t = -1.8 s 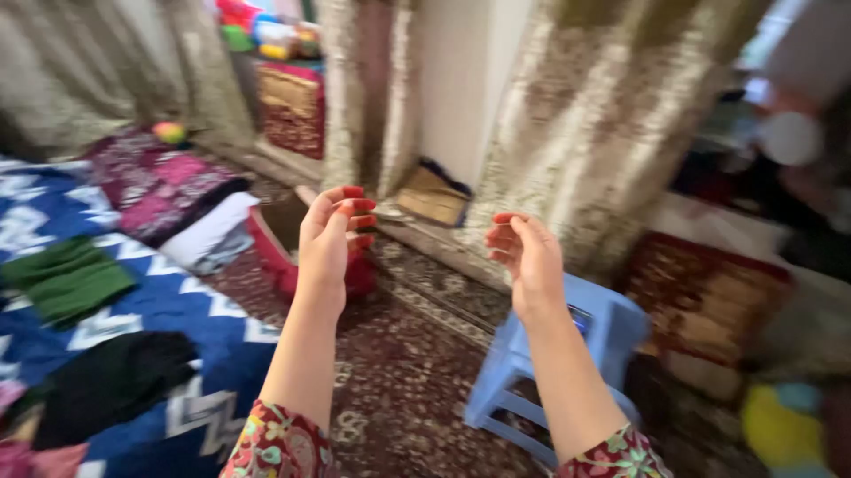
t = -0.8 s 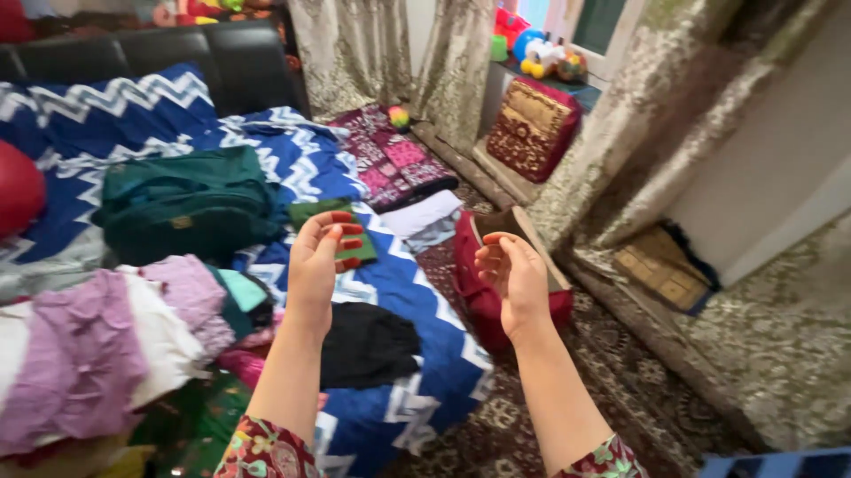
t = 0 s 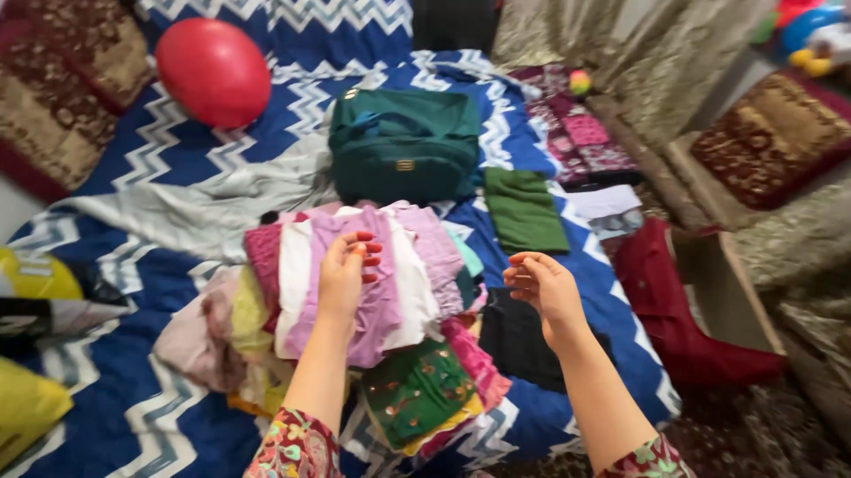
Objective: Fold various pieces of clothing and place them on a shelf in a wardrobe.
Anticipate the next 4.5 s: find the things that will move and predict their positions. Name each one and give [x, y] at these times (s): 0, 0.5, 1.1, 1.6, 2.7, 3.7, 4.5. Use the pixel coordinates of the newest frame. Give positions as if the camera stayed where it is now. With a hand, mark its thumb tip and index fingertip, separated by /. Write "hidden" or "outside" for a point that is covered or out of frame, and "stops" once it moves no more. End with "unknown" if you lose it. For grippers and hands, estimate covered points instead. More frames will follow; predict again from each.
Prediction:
green embroidered garment: [418, 389] [418, 389] [418, 389] [416, 400] [485, 246] [347, 246] [346, 251]
stack of folded yellow-white and pink clothes: [473, 372] [473, 372] [473, 372] [472, 369] [498, 168] [327, 133] [188, 168]
left hand: [361, 248]/[370, 240] [352, 230]/[361, 224] [420, 296]/[430, 295] [443, 370]/[449, 367] [426, 232]/[437, 225] [347, 257]/[350, 214] [328, 246]/[315, 198]
right hand: [529, 261]/[514, 261] [498, 232]/[487, 231] [507, 347]/[504, 344] [443, 391]/[481, 412] [530, 241]/[576, 218] [427, 235]/[457, 224] [395, 253]/[401, 258]

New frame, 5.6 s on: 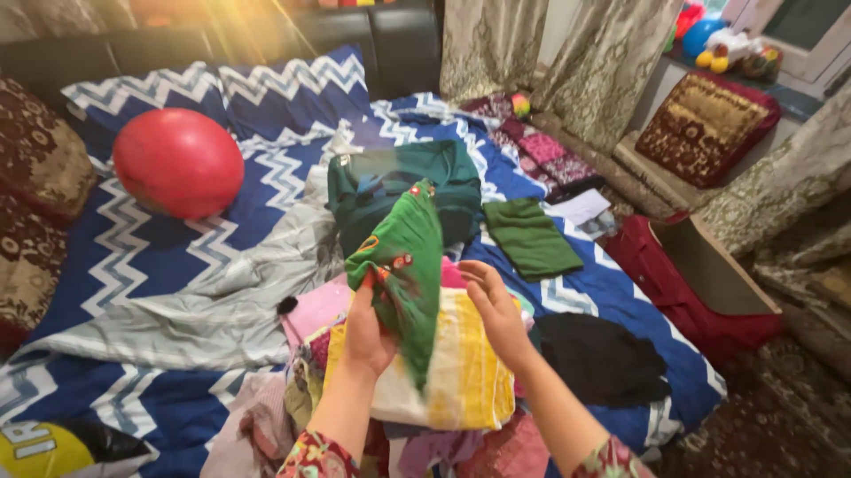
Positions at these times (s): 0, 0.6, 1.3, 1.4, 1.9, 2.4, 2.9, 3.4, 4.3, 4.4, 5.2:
green embroidered garment: [406, 272] [464, 325] [568, 331] [588, 323] [580, 310] [649, 381] [619, 396] [685, 411] [655, 409] [649, 414] [669, 383]
left hand: [370, 270]/[396, 258] [404, 272]/[446, 267] [542, 304]/[535, 271] [538, 293]/[531, 265] [528, 228]/[587, 231] [614, 275]/[659, 303] [633, 316]/[656, 344] [617, 374]/[637, 365] [683, 378]/[680, 365] [672, 363]/[670, 358] [705, 298]/[711, 333]
right hand: [470, 286]/[463, 266] [483, 335]/[502, 304] [631, 276]/[635, 275] [676, 284]/[682, 277] [639, 433]/[632, 414] [662, 350]/[690, 300] [651, 386]/[713, 325] [779, 371]/[740, 349] [700, 378]/[681, 376] [699, 375]/[682, 370] [822, 321]/[835, 318]

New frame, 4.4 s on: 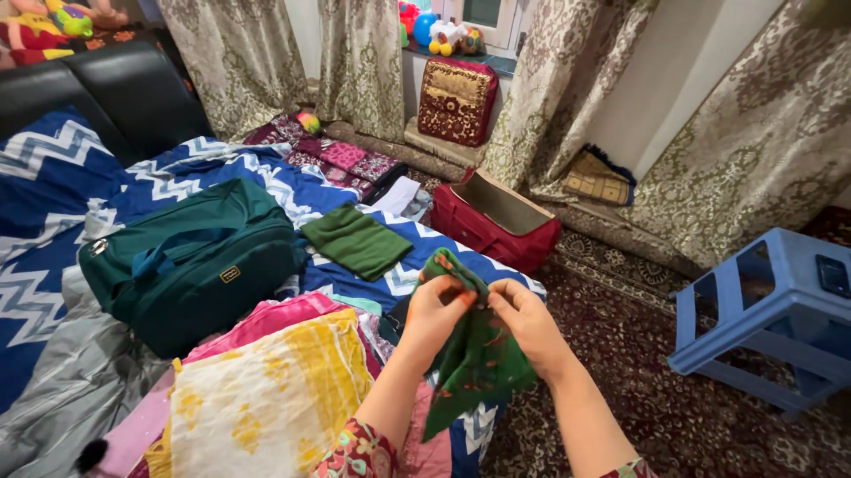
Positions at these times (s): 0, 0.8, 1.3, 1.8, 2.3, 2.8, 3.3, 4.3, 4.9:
green embroidered garment: [476, 345] [477, 313] [478, 306] [484, 275] [488, 301] [486, 256] [477, 231] [480, 222] [468, 282]
left hand: [475, 296]/[474, 292] [469, 235]/[486, 260] [438, 211]/[481, 240] [430, 212]/[428, 219] [440, 212]/[442, 229] [433, 206]/[429, 224] [435, 238]/[427, 245] [442, 245]/[438, 226] [436, 293]/[439, 290]
right hand: [492, 296]/[482, 297] [540, 217]/[547, 212] [540, 230]/[490, 246] [537, 211]/[526, 212] [554, 218]/[568, 212] [524, 199]/[522, 194] [523, 228]/[516, 223] [542, 231]/[536, 224] [510, 274]/[508, 271]

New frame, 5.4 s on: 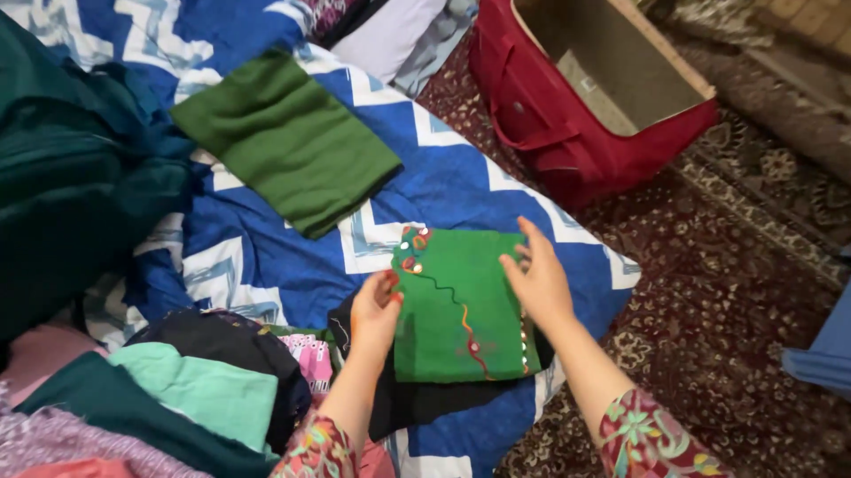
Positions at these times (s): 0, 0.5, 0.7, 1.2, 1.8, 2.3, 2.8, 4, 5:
green embroidered garment: [460, 305] [459, 303] [457, 305] [517, 315] outside outside hidden hidden hidden
left hand: [399, 295]/[392, 271] [416, 313]/[400, 327] [429, 302]/[424, 307] [461, 279]/[531, 307] outside outside outside unknown
right hand: [503, 260]/[518, 222] [421, 309]/[418, 270] [455, 286]/[450, 266] [612, 324]/[522, 327] outside outside unknown

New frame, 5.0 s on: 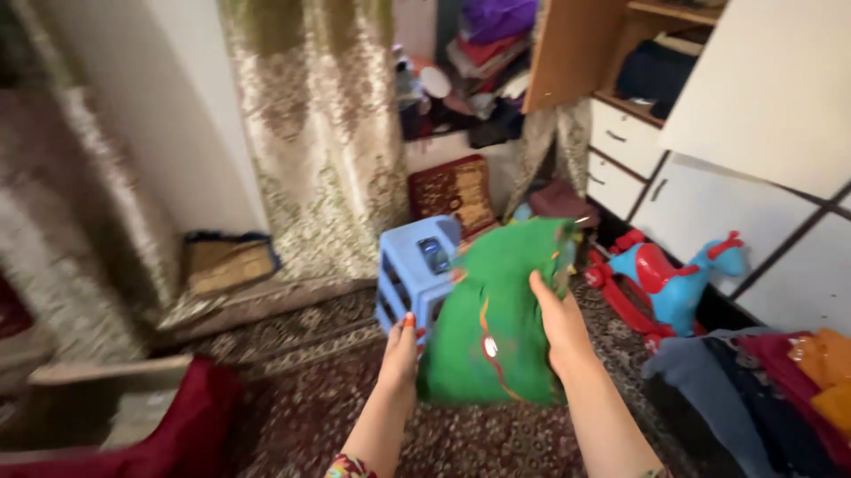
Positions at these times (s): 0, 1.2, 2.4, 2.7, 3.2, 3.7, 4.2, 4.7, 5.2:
green embroidered garment: [499, 319] [571, 109] outside outside outside [712, 2] outside outside outside
left hand: [411, 318]/[414, 317] [555, 113]/[553, 115] outside outside outside outside outside outside outside
right hand: [530, 277]/[526, 272] [608, 149]/[581, 177] outside/[685, 4] outside outside outside/[747, 4] [679, 2]/outside outside outside

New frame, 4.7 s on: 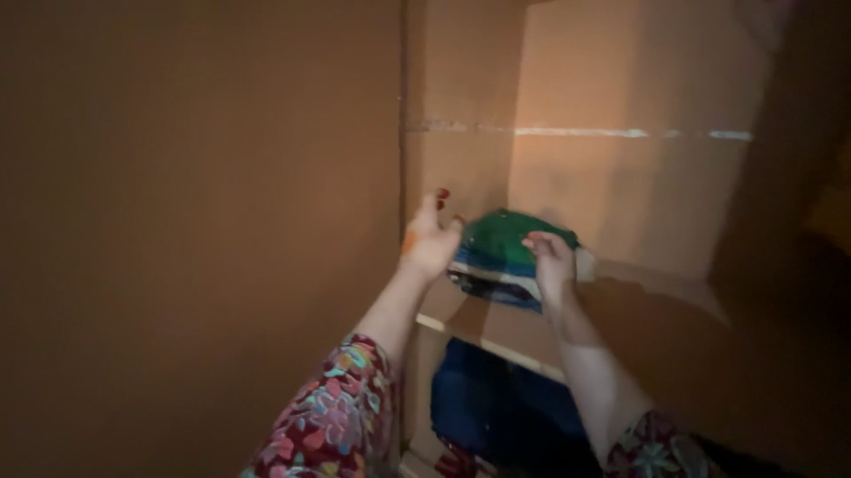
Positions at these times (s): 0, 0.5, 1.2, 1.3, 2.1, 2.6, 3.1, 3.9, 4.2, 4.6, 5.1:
left hand: [457, 217]/[442, 191] [366, 362]/[356, 314] unknown
right hand: [538, 236]/[530, 233] [548, 364]/[529, 357] unknown

